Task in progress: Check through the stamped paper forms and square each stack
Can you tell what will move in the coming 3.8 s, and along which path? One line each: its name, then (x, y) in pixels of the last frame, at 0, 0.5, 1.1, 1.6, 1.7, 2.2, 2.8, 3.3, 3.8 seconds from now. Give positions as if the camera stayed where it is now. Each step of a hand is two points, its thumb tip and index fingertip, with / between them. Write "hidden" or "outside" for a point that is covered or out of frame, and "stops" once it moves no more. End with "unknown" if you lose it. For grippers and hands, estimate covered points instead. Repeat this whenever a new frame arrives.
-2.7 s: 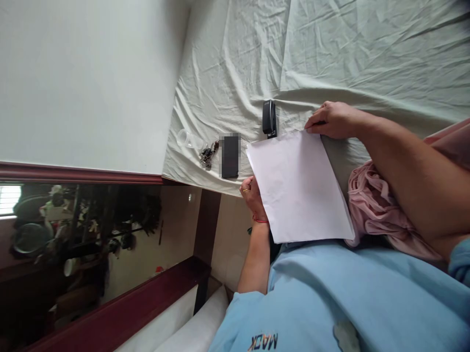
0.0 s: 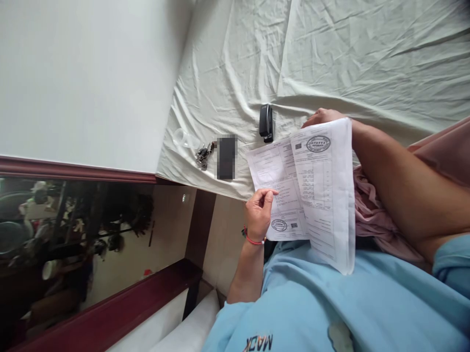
stack of white paper forms: (305, 191) (318, 184) (312, 185) stops
left hand: (274, 191)/(280, 195) (341, 245)/(350, 219) (320, 223)/(324, 210) (256, 186)/(257, 183) (254, 187)/(248, 181) (257, 188)/(253, 181) (259, 188)/(258, 192) (263, 188)/(257, 188) (254, 189)/(248, 186)

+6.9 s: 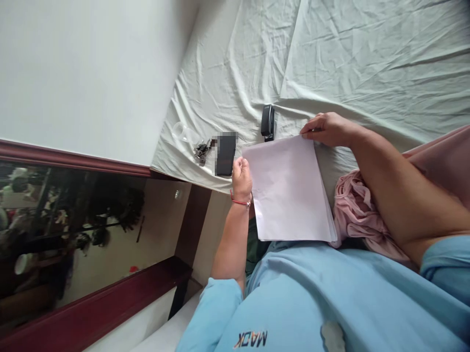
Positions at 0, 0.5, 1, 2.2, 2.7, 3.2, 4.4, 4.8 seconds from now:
stack of white paper forms: (289, 192) (298, 192) (303, 194) (295, 188) (296, 184) (296, 185) (289, 199) (283, 191)
left hand: (243, 156)/(245, 160) (256, 153)/(259, 162) (260, 150)/(267, 155) unknown
right hand: (303, 136)/(299, 138) (292, 127)/(283, 131) (278, 145)/(268, 146) (278, 133)/(279, 140) (275, 127)/(279, 136) (276, 131)/(258, 135) (278, 145)/(280, 153) (276, 139)/(276, 146)

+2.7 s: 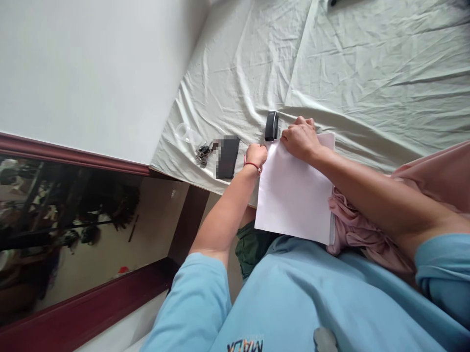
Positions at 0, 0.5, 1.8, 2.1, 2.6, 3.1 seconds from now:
stack of white paper forms: (297, 191) (296, 191) (289, 205) (284, 197) (286, 198) (290, 198)
right hand: (279, 134)/(281, 143) (280, 138)/(262, 140) (281, 152)/(282, 159) (280, 146)/(278, 152) (282, 147)/(284, 151) (288, 148)/(287, 151)

